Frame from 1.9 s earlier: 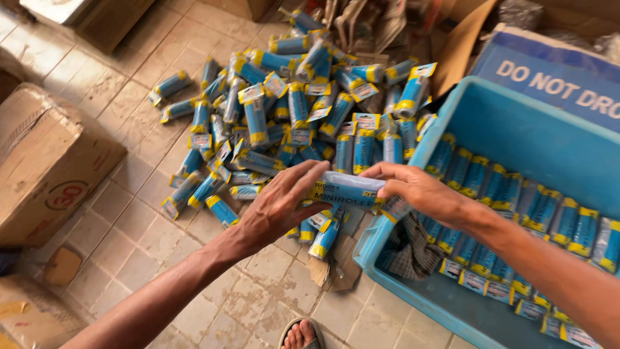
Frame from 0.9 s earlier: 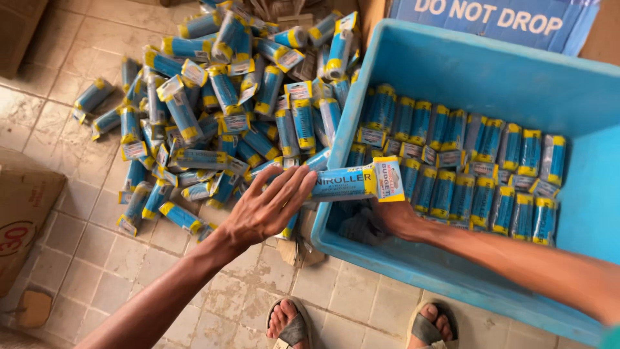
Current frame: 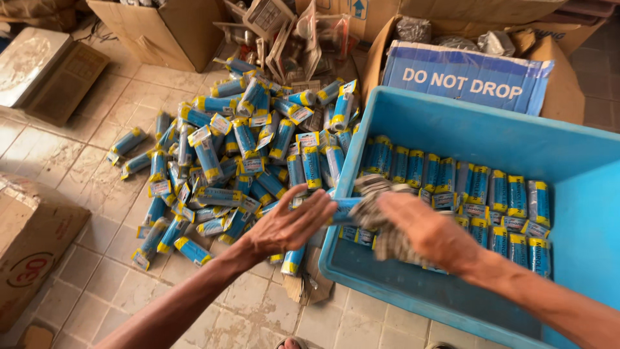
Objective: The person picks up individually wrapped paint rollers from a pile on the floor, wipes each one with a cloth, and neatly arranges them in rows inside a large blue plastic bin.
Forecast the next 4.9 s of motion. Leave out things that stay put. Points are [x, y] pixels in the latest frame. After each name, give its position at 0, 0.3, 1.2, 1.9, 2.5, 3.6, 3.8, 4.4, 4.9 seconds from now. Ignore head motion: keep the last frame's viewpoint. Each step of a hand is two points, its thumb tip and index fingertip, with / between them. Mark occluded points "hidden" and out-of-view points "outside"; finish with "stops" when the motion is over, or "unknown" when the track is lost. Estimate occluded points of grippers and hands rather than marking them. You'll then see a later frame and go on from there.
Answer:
checked cloth: [386, 218] [350, 207] [395, 203] [445, 245] [427, 180] [361, 217] [406, 188] [433, 166] [355, 131]
wrapped blue and yellow paint roller: [347, 210] [374, 204] [346, 196] [373, 218] [357, 208] [339, 202] [335, 201] [299, 176] [281, 193]
left hand: [322, 214]/[337, 209] [332, 214]/[335, 210] [308, 207]/[324, 200] [337, 224]/[357, 210] [320, 212]/[336, 200] [325, 215]/[335, 216] [297, 204]/[314, 199] [270, 193]/[272, 176] [252, 212]/[258, 192]
right hand: [401, 219]/[378, 202] [369, 233]/[346, 218] [406, 218]/[386, 204] [394, 233]/[394, 224] [423, 169]/[431, 156] [360, 233]/[335, 220] [424, 199]/[403, 183] [442, 156]/[443, 140] [342, 148]/[344, 145]

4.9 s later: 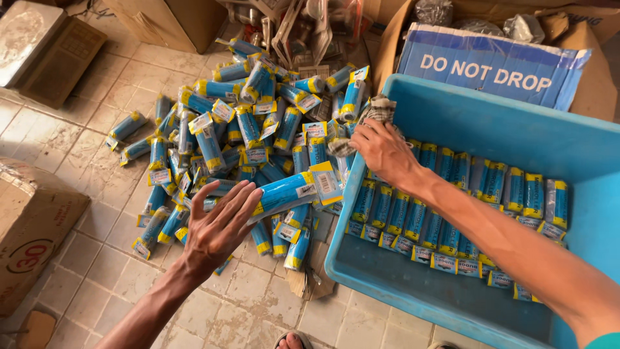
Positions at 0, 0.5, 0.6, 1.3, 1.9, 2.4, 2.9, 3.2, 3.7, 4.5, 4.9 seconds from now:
checked cloth: [366, 124] [374, 127] [373, 124] [368, 138] stops
wrapped blue and yellow paint roller: [288, 193] [304, 205] [308, 205] [411, 221] [360, 252] [355, 244] [352, 237] [348, 240] [350, 234] [346, 239] [346, 239]
left hand: [257, 212]/[263, 193] [269, 220]/[278, 200] [272, 221]/[283, 200] [402, 206]/[410, 181] [358, 252]/[368, 236] [341, 262]/[363, 240] [345, 264]/[347, 250] [337, 264]/[353, 253] [337, 265]/[343, 258] [272, 222]/[279, 210] [251, 169]/[240, 145]
right hand: [353, 142]/[354, 139] [334, 143]/[331, 131] [333, 142]/[331, 132] [403, 234]/[401, 221] [359, 259]/[351, 244] [352, 259]/[349, 267] [356, 257]/[351, 264] [369, 220]/[358, 218] [376, 208]/[372, 207] [364, 208]/[351, 194] [265, 174]/[270, 150]

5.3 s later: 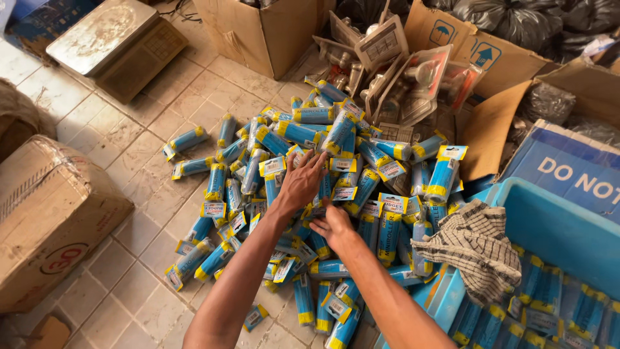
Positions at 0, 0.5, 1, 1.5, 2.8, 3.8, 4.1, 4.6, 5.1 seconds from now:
checked cloth: [475, 247] [475, 247] [475, 247] [475, 247] outside outside outside outside outside
wrapped blue and yellow paint roller: [323, 184] [355, 223] outside outside outside outside outside outside outside
left hand: [325, 171]/[326, 153] [345, 234]/[342, 189] outside outside outside outside outside outside outside
right hand: [325, 196]/[331, 207] [354, 243]/[369, 226] outside/[466, 343] [501, 307]/[500, 250] outside/[557, 346] outside outside outside outside/[586, 339]

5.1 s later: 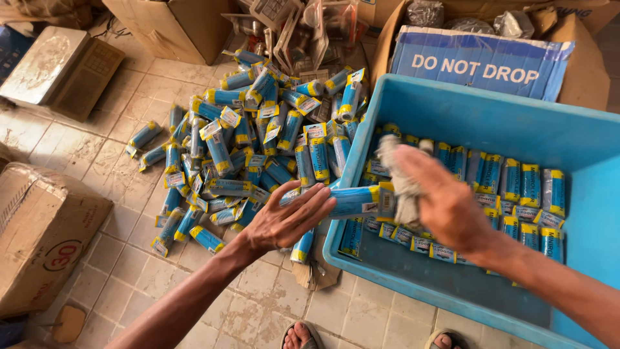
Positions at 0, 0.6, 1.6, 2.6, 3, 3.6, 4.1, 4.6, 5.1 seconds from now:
checked cloth: [402, 184] [386, 165] [358, 139] [352, 154] stops
wrapped blue and yellow paint roller: [356, 202] [343, 196] [302, 192] [405, 221] [401, 218] [381, 242] [369, 252] [367, 253] [363, 256]
left hand: [316, 215]/[337, 203] [320, 200]/[341, 196] [260, 210]/[280, 198] [376, 202]/[400, 200] [384, 214]/[403, 196] [376, 234]/[397, 218] [360, 246]/[376, 235] [361, 252]/[361, 245] [349, 260]/[353, 253]
right hand: [414, 187]/[397, 160] [387, 220]/[361, 209] [344, 176]/[333, 156] [411, 240]/[405, 229] [390, 237]/[397, 211] [383, 236]/[383, 223] [376, 262]/[379, 222] [375, 259]/[371, 226] [366, 270]/[358, 241]

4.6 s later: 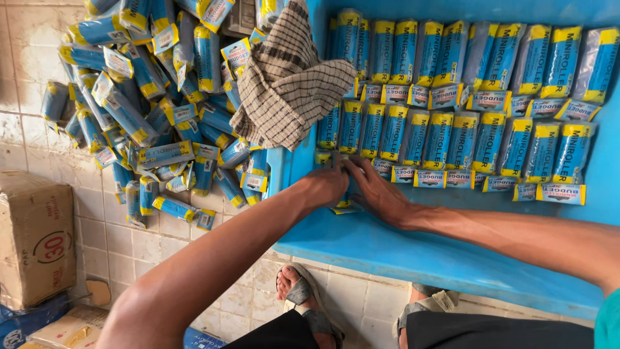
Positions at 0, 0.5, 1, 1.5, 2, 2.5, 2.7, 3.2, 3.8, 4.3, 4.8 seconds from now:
checked cloth: [289, 85] [289, 85] [289, 85] [289, 85] [289, 85] [289, 85] [289, 85] [289, 85] [289, 85] [289, 85] [269, 80]
wrapped blue and yellow paint roller: [344, 186] [342, 186] [345, 181] [345, 177] hidden hidden hidden hidden hidden [326, 195] [326, 195]
wrapped blue and yellow paint roller: [235, 152] [235, 152] [235, 152] [235, 152] [235, 152] [235, 152] [235, 152] [233, 144] [154, 194] [272, 203] [231, 195]
left hand: [339, 182]/[341, 171] [329, 190]/[335, 179] [311, 199]/[330, 186] [332, 200]/[337, 185] [233, 220]/[227, 197] [250, 204]/[243, 182] [240, 170]/[234, 152] [225, 163]/[223, 144] [156, 210]/[135, 178] [238, 219]/[250, 195] [205, 210]/[207, 188]
right hand: [353, 193]/[341, 160] [346, 203]/[331, 175] [348, 202]/[340, 181] [350, 203]/[333, 178] [272, 212]/[250, 193] [266, 250]/[246, 219] [264, 187]/[258, 164] [253, 144]/[236, 129] [216, 193]/[155, 167] [317, 204]/[292, 169] [271, 102]/[273, 65]

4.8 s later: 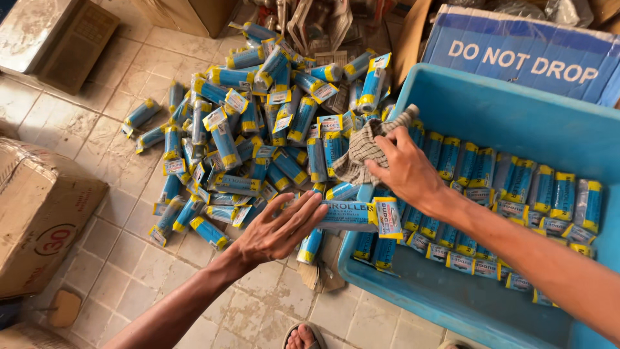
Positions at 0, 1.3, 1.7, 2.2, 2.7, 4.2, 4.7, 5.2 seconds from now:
checked cloth: [370, 150] [415, 213] [437, 206] [431, 197] [449, 210] [457, 197] [447, 203] [446, 191]
wrapped blue and yellow paint roller: [351, 215] [381, 225] [386, 231] [381, 212] [372, 197] [382, 214] [380, 209] [378, 201]
left hand: [310, 226]/[324, 207] [339, 224]/[360, 216] [352, 229]/[378, 222] [335, 210]/[364, 203] [326, 192]/[352, 185] [346, 213]/[364, 200] [347, 207]/[367, 204] [339, 199]/[357, 196]
right hand: [366, 165]/[375, 142] [449, 241]/[428, 227] [431, 243]/[405, 227] [441, 247]/[422, 230] [476, 217]/[459, 200] [494, 179]/[481, 176] [417, 243]/[406, 227] [445, 219]/[434, 208]

